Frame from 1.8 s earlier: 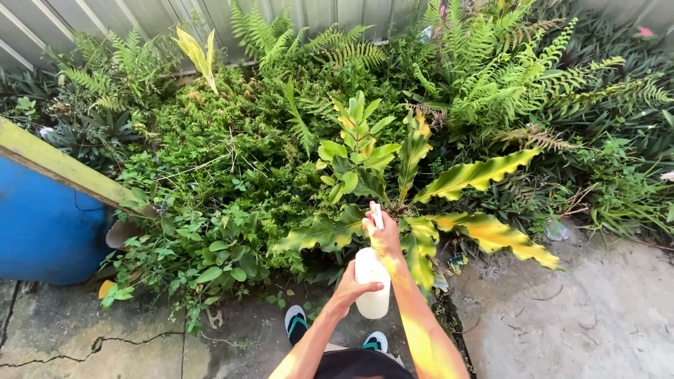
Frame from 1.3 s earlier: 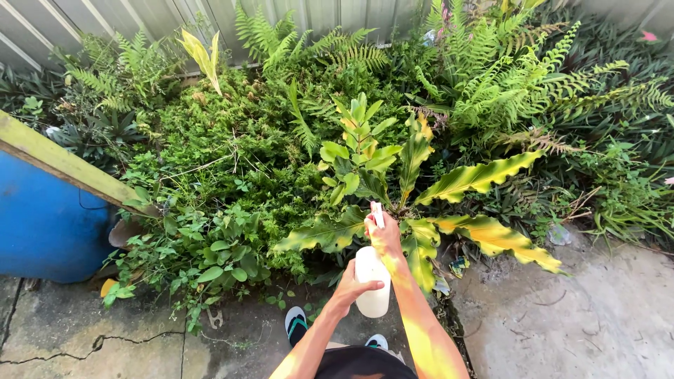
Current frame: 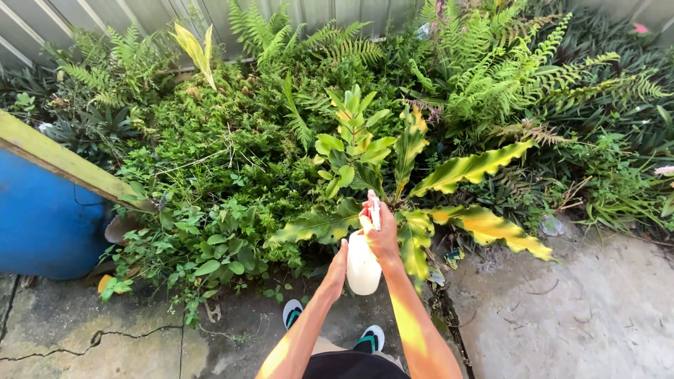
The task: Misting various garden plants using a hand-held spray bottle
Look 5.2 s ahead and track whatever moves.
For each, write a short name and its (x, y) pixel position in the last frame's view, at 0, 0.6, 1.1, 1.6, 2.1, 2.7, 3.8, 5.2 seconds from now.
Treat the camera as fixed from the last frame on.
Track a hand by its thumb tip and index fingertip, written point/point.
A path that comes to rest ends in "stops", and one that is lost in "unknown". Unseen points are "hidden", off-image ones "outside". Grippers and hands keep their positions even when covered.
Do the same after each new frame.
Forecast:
white spray bottle: (364, 251) (342, 245) (324, 256) (304, 259) (295, 264) (324, 316) (313, 348) (339, 350)
left hand: (349, 238)/(361, 241) (328, 232)/(335, 244) (312, 243)/(323, 259) (299, 245)/(307, 262) (291, 249)/(301, 263) (314, 296)/(324, 307) (297, 333)/(310, 341) (324, 333)/(332, 343)
right hand: (360, 217)/(362, 207) (330, 210)/(337, 195) (321, 212)/(323, 211) (306, 214)/(305, 217) (297, 220)/(298, 223) (321, 264)/(325, 262) (298, 303)/(298, 304) (335, 300)/(337, 297)

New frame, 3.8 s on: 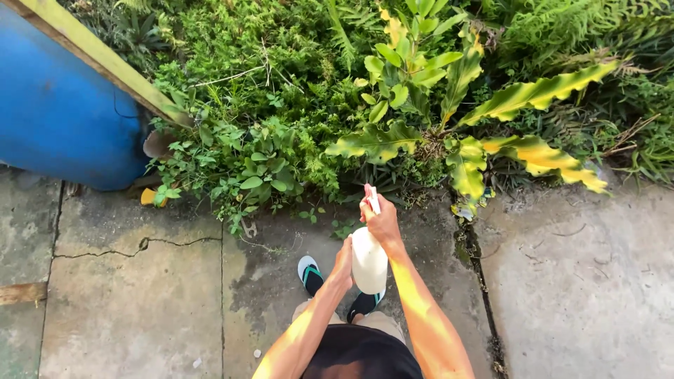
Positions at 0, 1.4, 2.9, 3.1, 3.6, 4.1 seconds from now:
white spray bottle: (370, 247) (398, 249) (394, 195) (396, 182) (415, 151) (444, 127)
left hand: (352, 236)/(362, 245) (383, 234)/(385, 246) (384, 182)/(384, 198) (385, 170)/(384, 185) (404, 136)/(402, 153) (433, 109)/(428, 129)
right hand: (362, 204)/(361, 205) (400, 203)/(400, 201) (405, 152)/(402, 156) (409, 137)/(409, 137) (425, 105)/(425, 105) (444, 84)/(443, 83)

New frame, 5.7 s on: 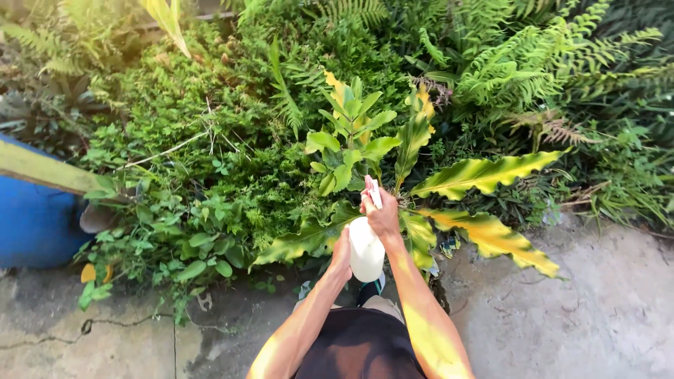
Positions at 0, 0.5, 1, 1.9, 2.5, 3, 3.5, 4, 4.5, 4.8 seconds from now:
white spray bottle: (368, 238) (345, 261) (350, 270) (391, 282) (413, 287) (396, 302) (376, 334) (386, 368) outside outside
left hand: (350, 223)/(355, 230) (331, 244)/(336, 253) (335, 256)/(340, 266) (374, 269)/(376, 278) (396, 273)/(395, 281) (382, 288)/(383, 293) (359, 309)/(369, 316) (377, 346)/(378, 350) outside outside
right hand: (363, 197)/(360, 195) (349, 219)/(346, 217) (351, 226)/(349, 225) (391, 238)/(388, 236) (406, 245)/(409, 240) (394, 258)/(392, 257) (381, 292)/(384, 284) (396, 325)/(399, 313) (437, 362)/(437, 353) outside/(448, 374)

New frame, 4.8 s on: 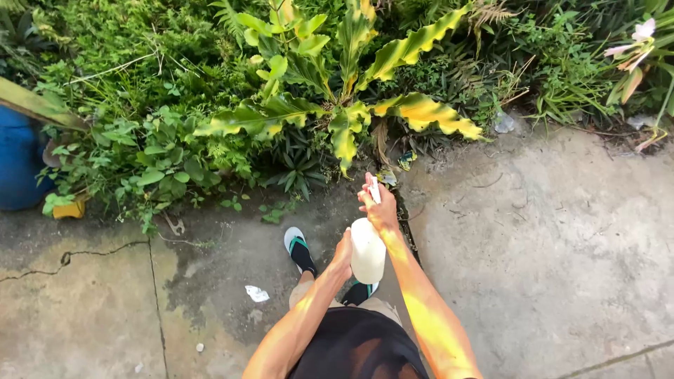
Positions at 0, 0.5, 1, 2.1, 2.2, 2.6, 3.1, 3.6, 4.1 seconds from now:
white spray bottle: (369, 239) (360, 236) (341, 221) (315, 203) (314, 202) (312, 200) (315, 182) (325, 171) (330, 164)
left hand: (352, 227)/(359, 236) (344, 223)/(350, 234) (329, 205)/(336, 221) (308, 193)/(310, 208) (308, 192)/(310, 207) (305, 191)/(309, 205) (311, 170)/(317, 187) (319, 158)/(321, 177) (326, 146)/(327, 171)
right hand: (360, 192)/(362, 190) (354, 190)/(355, 187) (345, 179)/(344, 182) (325, 159)/(322, 160) (325, 159)/(322, 161) (321, 158)/(318, 160) (328, 137)/(326, 141) (337, 124)/(336, 126) (342, 122)/(342, 125)

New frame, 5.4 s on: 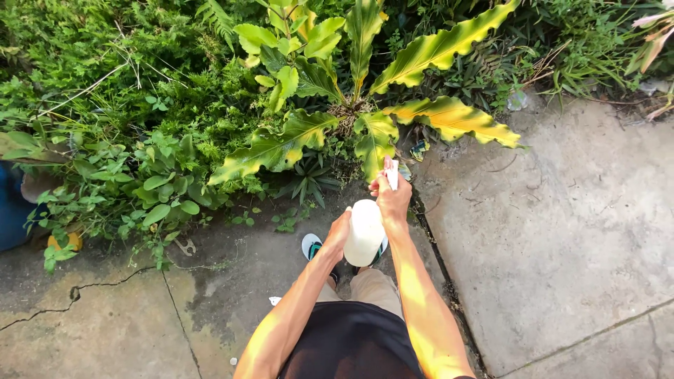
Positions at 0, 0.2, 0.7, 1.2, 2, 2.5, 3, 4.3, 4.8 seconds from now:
white spray bottle: (366, 222) (363, 228) (362, 243) (414, 254) (519, 261) (517, 232) (499, 193) (543, 183) (552, 183)
left hand: (352, 208)/(353, 213) (350, 213)/(352, 219) (349, 228)/(348, 232) (401, 237)/(395, 239) (512, 248)/(497, 249) (504, 217)/(490, 223) (480, 180)/(470, 191) (511, 184)/(511, 189) (523, 183)/(519, 188)
right hand: (379, 177)/(377, 177) (369, 179)/(370, 175) (370, 197)/(372, 194) (433, 210)/(430, 208) (541, 216)/(535, 214) (530, 185)/(527, 183) (512, 148)/(511, 146) (537, 144)/(532, 142) (544, 146)/(539, 146)

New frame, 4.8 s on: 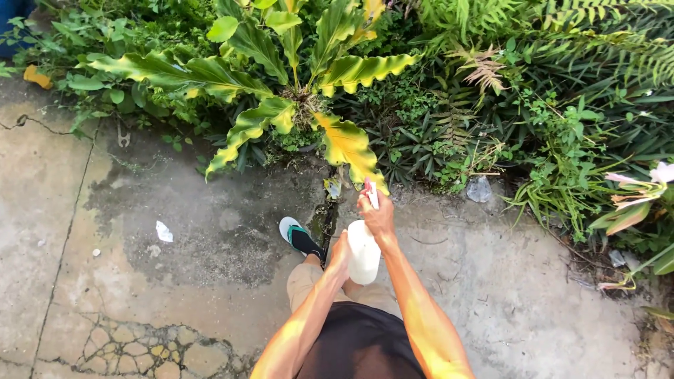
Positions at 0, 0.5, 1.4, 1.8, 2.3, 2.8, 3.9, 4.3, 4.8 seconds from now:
white spray bottle: (364, 241) (363, 242) (357, 239) (354, 233) (354, 229) (339, 215) (316, 180) (330, 173) (339, 170)
left hand: (349, 229)/(355, 236) (347, 230)/(353, 237) (344, 227)/(350, 236) (339, 221)/(346, 230) (337, 217)/(342, 225) (324, 207)/(331, 213) (301, 174)/(310, 185) (314, 166)/(322, 178) (324, 163)/(333, 173)
right hand: (360, 197)/(360, 196) (357, 199)/(356, 200) (352, 194)/(351, 193) (348, 188)/(349, 186) (348, 185)/(347, 186) (328, 172)/(327, 173) (307, 131)/(307, 132) (313, 126)/(313, 129) (323, 128)/(323, 127)

